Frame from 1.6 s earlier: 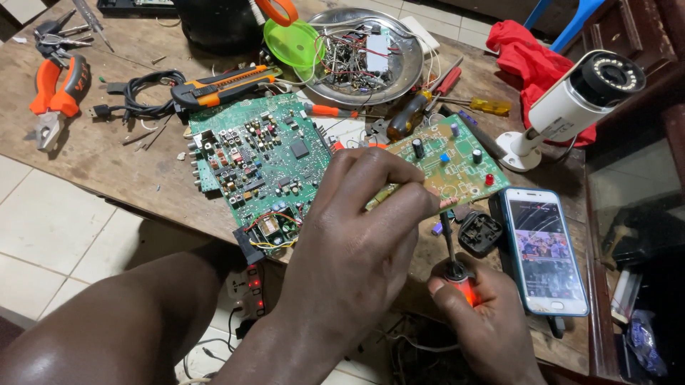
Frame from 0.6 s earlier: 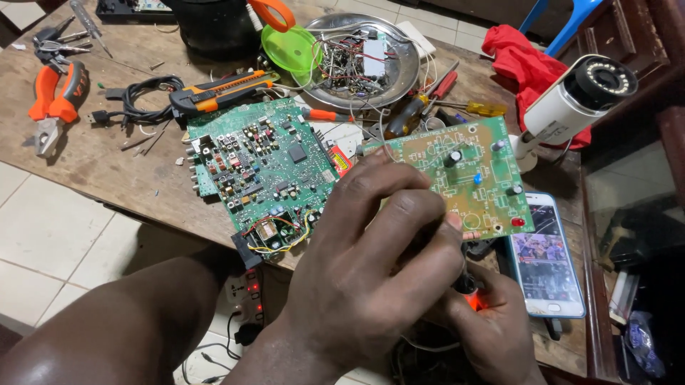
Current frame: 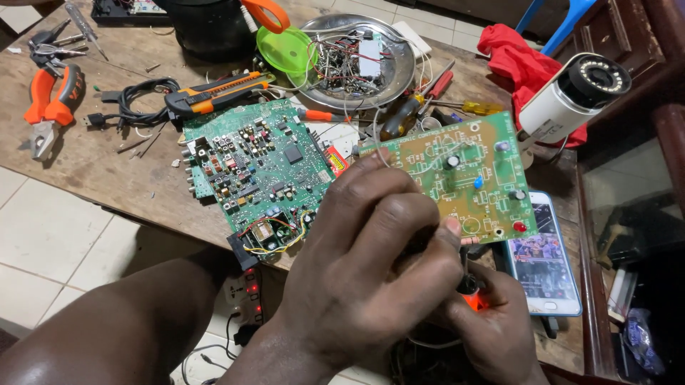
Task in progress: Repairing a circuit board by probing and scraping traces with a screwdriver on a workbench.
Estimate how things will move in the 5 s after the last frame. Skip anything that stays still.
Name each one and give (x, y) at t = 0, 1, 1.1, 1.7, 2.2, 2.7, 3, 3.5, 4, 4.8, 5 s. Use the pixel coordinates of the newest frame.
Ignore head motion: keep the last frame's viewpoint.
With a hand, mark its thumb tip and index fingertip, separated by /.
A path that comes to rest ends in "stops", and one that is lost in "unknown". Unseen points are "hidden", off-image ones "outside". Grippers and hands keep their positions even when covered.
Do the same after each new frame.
small green circuit board with white wires: (455, 187) (403, 165) (403, 165) (397, 176) (394, 173) (393, 172) (387, 161) (390, 166) (382, 173) (373, 177) (375, 177)
orange-handled soldering iron: (470, 288) (438, 261) (437, 261) (427, 272) (426, 264) (423, 268) (428, 263) (429, 269) stops
left hand: (457, 225)/(432, 246) (389, 192)/(388, 182) (389, 191)/(387, 182) (373, 206)/(388, 184) (372, 202)/(385, 183) (373, 204)/(385, 183) (377, 182)/(368, 173) (373, 173)/(374, 158) (370, 162)/(373, 156) stops
right hand: (432, 293)/(428, 288) (420, 272)/(437, 297) (420, 272)/(435, 298) (407, 282)/(435, 309) (404, 277)/(424, 291) (401, 279)/(414, 305) (409, 274)/(438, 306) (409, 280)/(436, 312) (407, 280)/(433, 313) (406, 276)/(434, 295) (403, 278)/(419, 302)

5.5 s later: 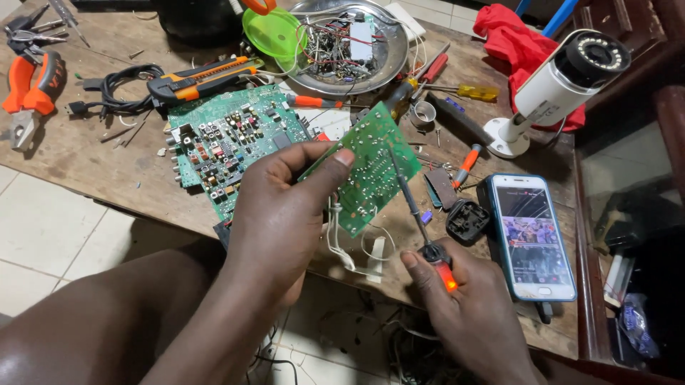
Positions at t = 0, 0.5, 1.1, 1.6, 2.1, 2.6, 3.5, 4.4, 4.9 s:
small green circuit board with white wires: (366, 169) (357, 168) (360, 168) (365, 159) (365, 167) (369, 169) (371, 170) (382, 170) (428, 164)
orange-handled soldering iron: (430, 249) (431, 247) (428, 247) (423, 251) (424, 251) (424, 253) (424, 253) (426, 254) (451, 267)
left hand: (349, 153)/(352, 157) (339, 149)/(344, 151) (350, 152)/(352, 148) (361, 170)/(366, 166) (366, 178)/(371, 166) (370, 183)/(373, 167) (371, 189)/(369, 172) (381, 196)/(382, 172) (408, 226)/(425, 202)
right hand: (409, 259)/(438, 290) (411, 259)/(449, 282) (408, 261)/(438, 275) (402, 264)/(435, 282) (404, 262)/(435, 279) (401, 264)/(436, 283) (402, 266)/(431, 282) (405, 265)/(421, 283) (425, 270)/(419, 272)

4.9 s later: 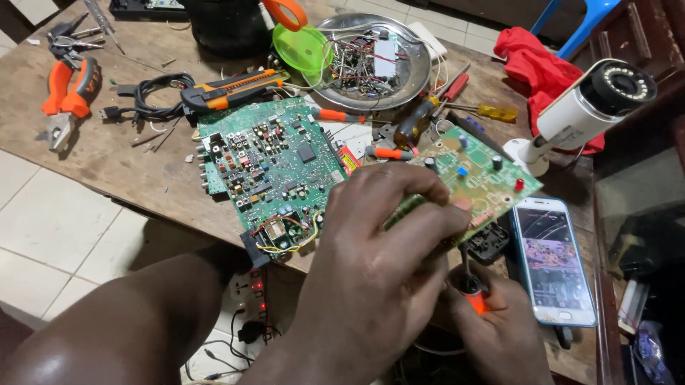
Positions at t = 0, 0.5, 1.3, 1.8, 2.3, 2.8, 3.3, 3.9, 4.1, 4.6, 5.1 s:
small green circuit board with white wires: (466, 184) (467, 196) (420, 174) (417, 176) (419, 177) (419, 176) (417, 174) (424, 175) (426, 176) (427, 180) (423, 181)
orange-handled soldering iron: (470, 282) (470, 281) (458, 270) (459, 270) (461, 269) (461, 267) (460, 267) (453, 275) (451, 278) (444, 279) (444, 275)
left hand: (442, 242)/(463, 221) (435, 247)/(455, 215) (413, 198)/(406, 186) (403, 189)/(397, 175) (403, 191)/(401, 175) (405, 190)/(401, 179) (397, 184)/(398, 178) (416, 196)/(419, 184) (418, 203)/(426, 185) (418, 203)/(423, 188) (415, 202)/(419, 186)
right hand: (443, 284)/(437, 286) (443, 283)/(433, 273) (428, 274)/(438, 295) (429, 272)/(424, 272) (431, 269)/(421, 266) (435, 269)/(431, 270) (434, 271)/(441, 285) (422, 278)/(443, 312) (420, 284)/(449, 313) (415, 287)/(442, 317) (417, 279)/(431, 298)

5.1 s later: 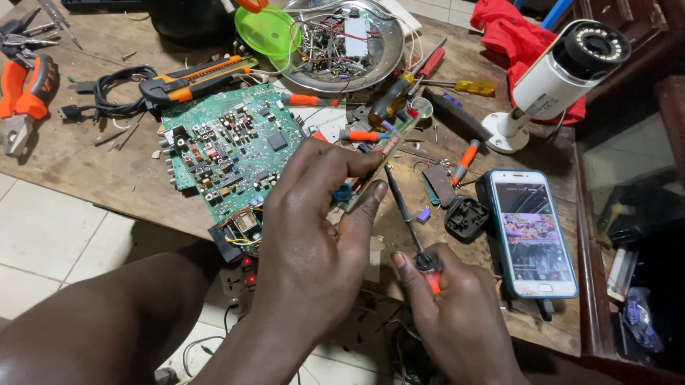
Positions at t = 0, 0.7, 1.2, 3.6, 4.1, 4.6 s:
small green circuit board with white wires: (383, 160) (371, 159) (368, 167) hidden (356, 143) (348, 148)
orange-handled soldering iron: (425, 258) (431, 249) (423, 254) hidden (518, 279) (442, 222)
right hand: (397, 263)/(413, 281) (407, 255)/(427, 276) (396, 260)/(422, 291) unknown

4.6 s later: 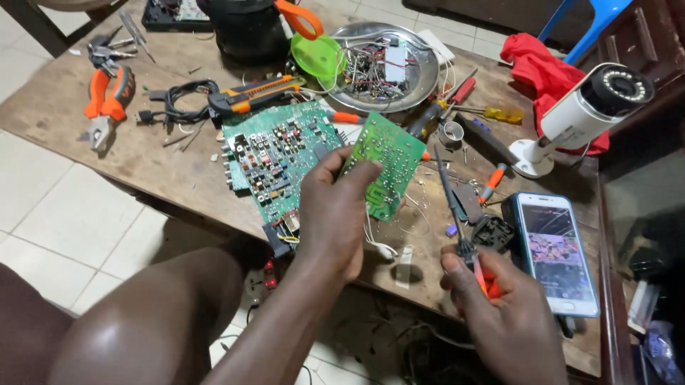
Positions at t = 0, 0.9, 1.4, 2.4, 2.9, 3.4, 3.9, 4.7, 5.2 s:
small green circuit board with white wires: (383, 166) (399, 148) (399, 149) (412, 154) (458, 240) (491, 212) (374, 186) (329, 146) (329, 147)
orange-handled soldering iron: (466, 246) (459, 253) (458, 252) (496, 256) (545, 228) (574, 227) (472, 246) (427, 279) (428, 277)
left hand: (379, 162)/(367, 145) (400, 152)/(393, 143) (398, 153)/(397, 148) (384, 130)/(393, 130) (424, 221)/(419, 162) (490, 236)/(489, 258) (291, 94)/(380, 103) (196, 67)/(323, 52) (208, 71)/(333, 54)
right hand: (450, 262)/(458, 299) (447, 267)/(440, 272) (446, 269)/(438, 269) (479, 269)/(447, 278) (495, 252)/(503, 244) (526, 239)/(544, 247) (458, 269)/(432, 255) (428, 298)/(400, 296) (427, 296)/(402, 295)

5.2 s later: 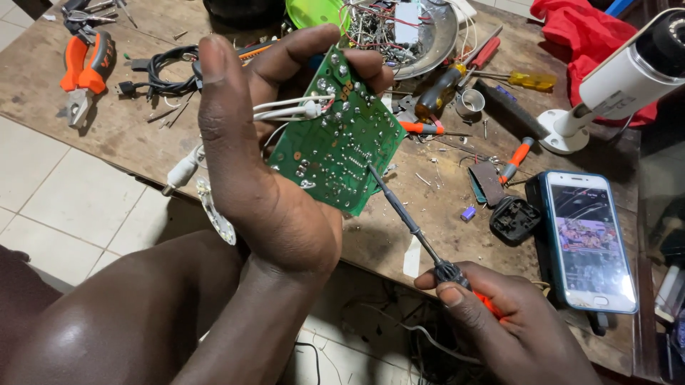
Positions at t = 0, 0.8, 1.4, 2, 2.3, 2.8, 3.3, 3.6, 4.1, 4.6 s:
small green circuit board with white wires: (336, 137) (338, 142) (327, 142) (333, 146) (328, 145) (335, 147) (335, 146) (343, 149) stops
left hand: (207, 61)/(336, 38) (247, 73)/(346, 54) (242, 89)/(323, 64) (253, 88)/(334, 71) (246, 87)/(329, 69) (265, 85)/(345, 73) (268, 84)/(347, 75) (283, 87)/(357, 79) (287, 87)/(363, 80) (285, 83)/(363, 78)
right hand: (443, 289)/(417, 289) (430, 292)/(409, 292) (424, 291)/(429, 280) (424, 298)/(436, 317) (430, 291)/(432, 287) (426, 297)/(422, 295) (438, 297)/(437, 266) (427, 298)/(419, 297) (426, 300)/(426, 311) (434, 293)/(435, 274)

